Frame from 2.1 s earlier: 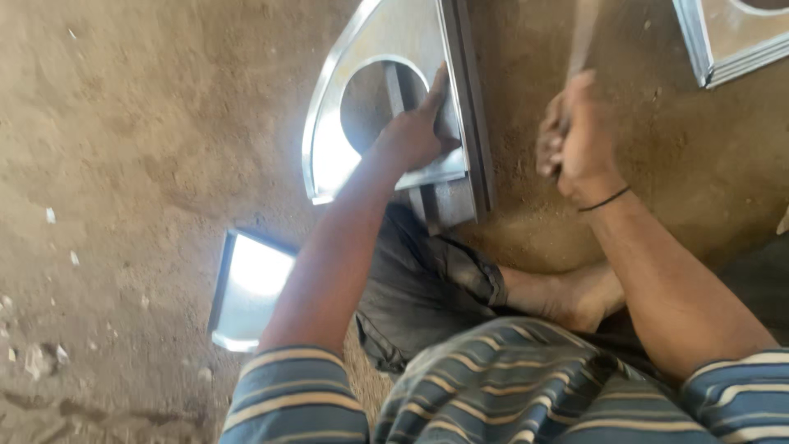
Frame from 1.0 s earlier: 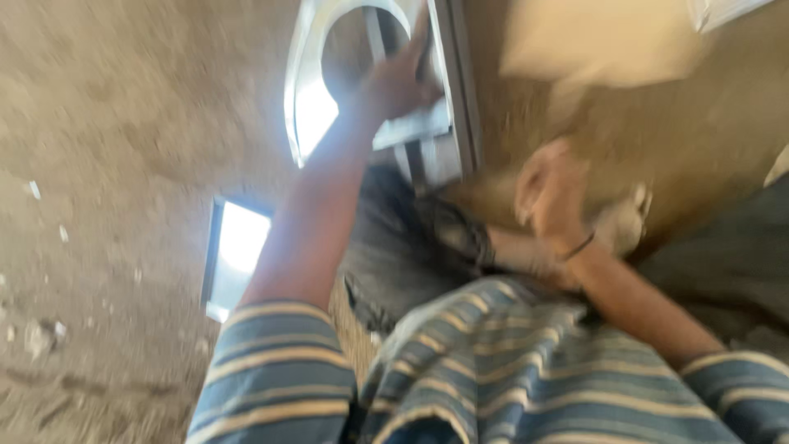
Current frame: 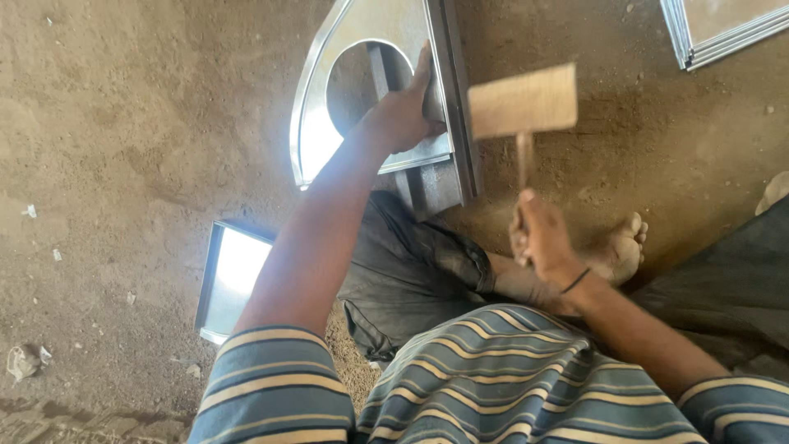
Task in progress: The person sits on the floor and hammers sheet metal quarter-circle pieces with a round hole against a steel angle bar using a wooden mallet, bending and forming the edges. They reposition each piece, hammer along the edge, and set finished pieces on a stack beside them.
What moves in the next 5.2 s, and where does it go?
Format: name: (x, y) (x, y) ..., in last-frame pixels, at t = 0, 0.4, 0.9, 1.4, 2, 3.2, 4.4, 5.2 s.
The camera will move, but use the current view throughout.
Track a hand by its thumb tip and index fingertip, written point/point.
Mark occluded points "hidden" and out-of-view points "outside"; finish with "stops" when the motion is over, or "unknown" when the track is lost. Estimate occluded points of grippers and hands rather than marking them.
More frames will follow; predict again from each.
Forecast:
quarter-circle metal sheet with round hole: (377, 76) (375, 82) (375, 78) (376, 82) (375, 80) (348, 45) (370, 76) (378, 82)
wooden mallet: (524, 133) (595, 56) (492, 29) (527, 19) (533, 17) (548, 164) (539, 166) (537, 163)
left hand: (444, 132)/(425, 40) (445, 130)/(423, 45) (445, 135)/(425, 45) (445, 133)/(424, 43) (445, 134)/(424, 41) (406, 48)/(380, 65) (441, 110)/(429, 27) (450, 123)/(431, 26)
right hand: (540, 191)/(522, 220) (573, 125)/(540, 159) (513, 83)/(508, 117) (515, 12)/(504, 54) (520, 25)/(512, 78) (534, 216)/(534, 221) (528, 217)/(536, 226) (544, 231)/(539, 243)

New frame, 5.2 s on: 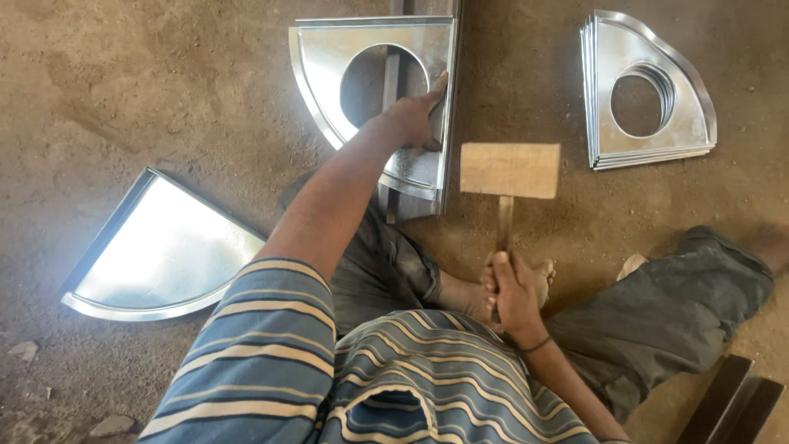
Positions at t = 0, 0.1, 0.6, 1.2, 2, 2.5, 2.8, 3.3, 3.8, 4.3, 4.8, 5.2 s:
quarter-circle metal sheet with round hole: (386, 95) (385, 94) (383, 97) (384, 102) (382, 110) (380, 114) (380, 114) (380, 111) (380, 110) (382, 106) stops
wooden mallet: (507, 197) (561, 190) (557, 196) (497, 187) (515, 161) (551, 154) (543, 157) (528, 111) (512, 89) (607, 78) (508, 53) (557, 42)
left hand: (435, 151)/(445, 70) (429, 151)/(439, 78) (439, 148)/(440, 70) (435, 161)/(441, 79) (428, 171)/(436, 94) (433, 171)/(435, 92) (431, 171)/(430, 96) (430, 170)/(433, 93) (430, 168)/(433, 92) (434, 167)/(439, 87) stops
right hand: (502, 253)/(493, 264) (538, 254)/(516, 273) (518, 258)/(500, 270) (510, 230)/(497, 252) (503, 212)/(488, 238) (537, 198)/(508, 213) (527, 192)/(497, 211) (514, 167)/(493, 191) (518, 143)/(502, 170) (555, 116)/(521, 142) (507, 100)/(496, 135) (537, 97)/(507, 126)

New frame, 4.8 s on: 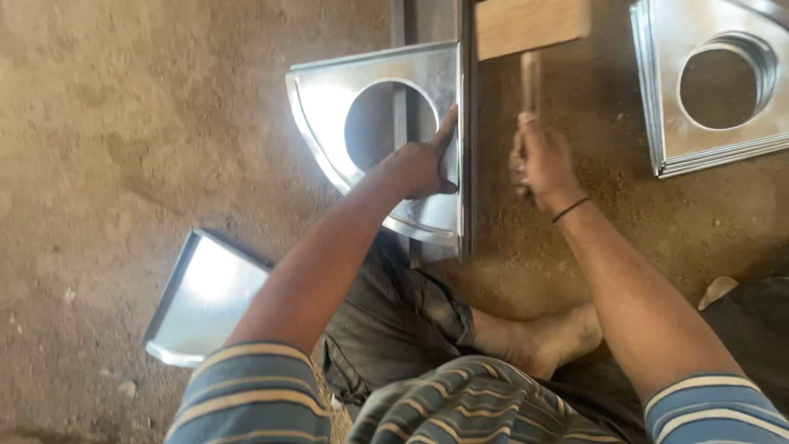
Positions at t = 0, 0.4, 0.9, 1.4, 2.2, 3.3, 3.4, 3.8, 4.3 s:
wooden mallet: (531, 54) (593, 32) (523, 73) (620, 101) (603, 148) (521, 223) (543, 204) (624, 216) (524, 235)
right hand: (535, 112)/(526, 151) (573, 103)/(539, 141) (545, 120)/(522, 152) (584, 131)/(548, 164) (571, 212)/(538, 235) (551, 268)/(529, 281) (541, 263)/(520, 287) (547, 281)/(524, 300) (520, 279)/(508, 305)

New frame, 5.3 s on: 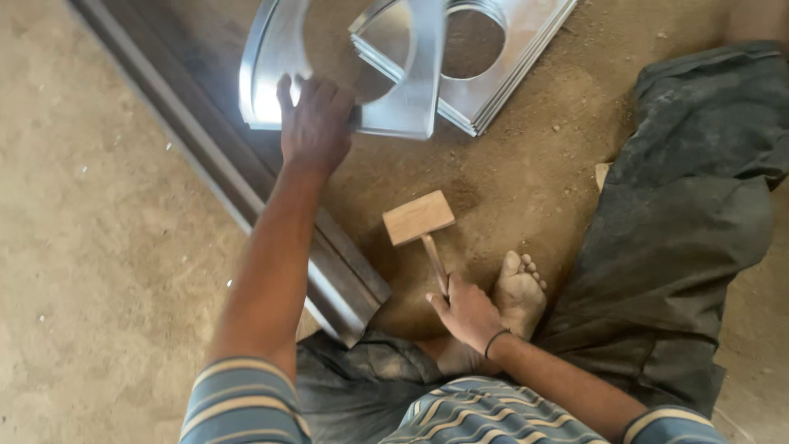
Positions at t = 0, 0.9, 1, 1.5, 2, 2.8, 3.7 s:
quarter-circle metal sheet with round hole: (345, 49) (471, 36) (470, 34) (465, 43) (452, 54) stops
wooden mallet: (427, 237) (426, 236) (426, 236) (427, 230) (426, 234) (414, 248) (414, 248)
long steel rail: (228, 160) (228, 160) (228, 160) (228, 160) (228, 160) (229, 179) (254, 179)
left hand: (348, 130)/(358, 106) (477, 107)/(462, 83) (484, 100)/(470, 83) (500, 122)/(488, 66) (442, 174)/(408, 132) (313, 276)/(306, 290) (326, 265)/(316, 276)
right hand: (430, 296)/(452, 293) (430, 295)/(448, 291) (430, 294)/(448, 292) (429, 289)/(446, 292) (427, 281)/(439, 286) (341, 298)/(326, 248) (393, 277)/(393, 241)

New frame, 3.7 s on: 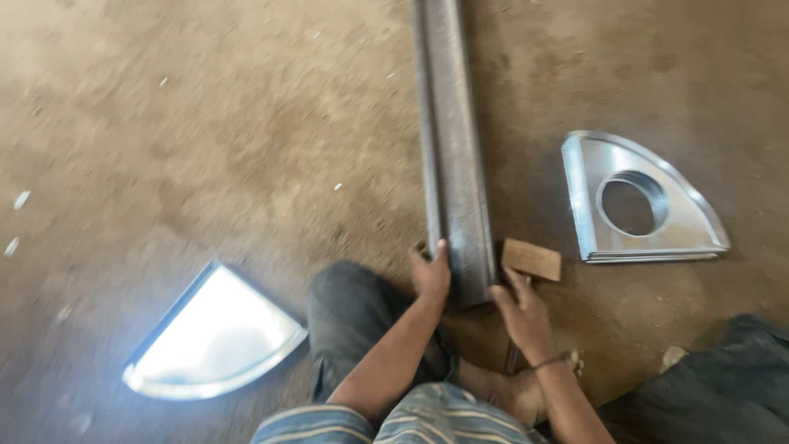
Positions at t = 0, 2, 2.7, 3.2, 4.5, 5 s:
solid quarter-circle metal sheet: (215, 335) (199, 333) (411, 275) (458, 280) (456, 241) (469, 214)
left hand: (444, 242)/(416, 243) (226, 334)/(236, 336) (327, 305)/(335, 305) (339, 278)/(373, 255) (477, 297)/(415, 230) (501, 261)/(456, 220)
right hand: (492, 292)/(506, 271) (469, 298)/(477, 291) (535, 290)/(498, 297) (546, 301)/(519, 294) (493, 267)/(499, 276) (489, 238)/(496, 251)

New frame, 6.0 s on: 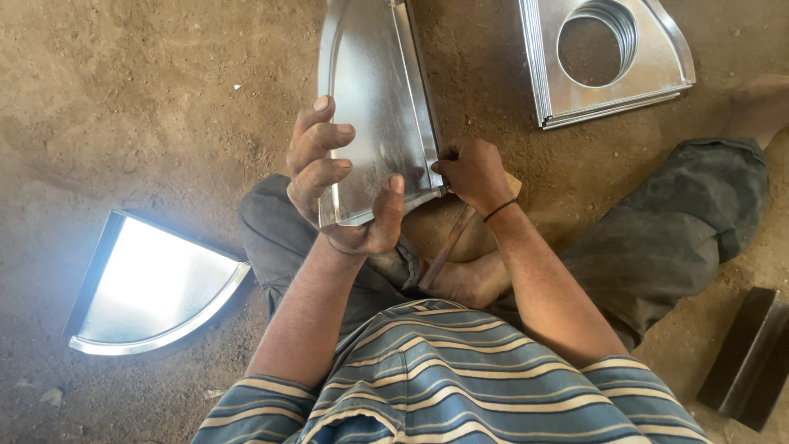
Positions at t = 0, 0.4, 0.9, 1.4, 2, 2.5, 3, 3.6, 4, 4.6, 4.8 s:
wooden mallet: (472, 210) (480, 204) (515, 168) (510, 189) (527, 163) (653, 168) (507, 180) (493, 169) (459, 83) (450, 80) (450, 81)
solid quarter-circle metal sheet: (376, 117) (381, 121) (381, 126) (384, 130) (396, 128) (397, 130) (396, 132) (400, 136) (365, 142) (376, 155) (375, 158)
left hand: (394, 177)/(342, 164) (391, 178)/(337, 166) (390, 181)/(339, 168) (389, 182)/(336, 171) (388, 190)/(334, 179) (385, 183)/(335, 169) (380, 193)/(329, 179) (396, 202)/(345, 190) (250, 197)/(267, 97) (309, 11)/(339, 64) (309, 17)/(338, 69)
right hand: (433, 163)/(441, 166) (447, 229)/(457, 220) (496, 250)/(495, 258) (491, 261)/(496, 260) (522, 231)/(505, 246) (560, 235)/(534, 248) (502, 231)/(491, 254) (476, 223)/(475, 242) (426, 174)/(439, 171) (435, 178)/(448, 180) (434, 177)/(446, 180)

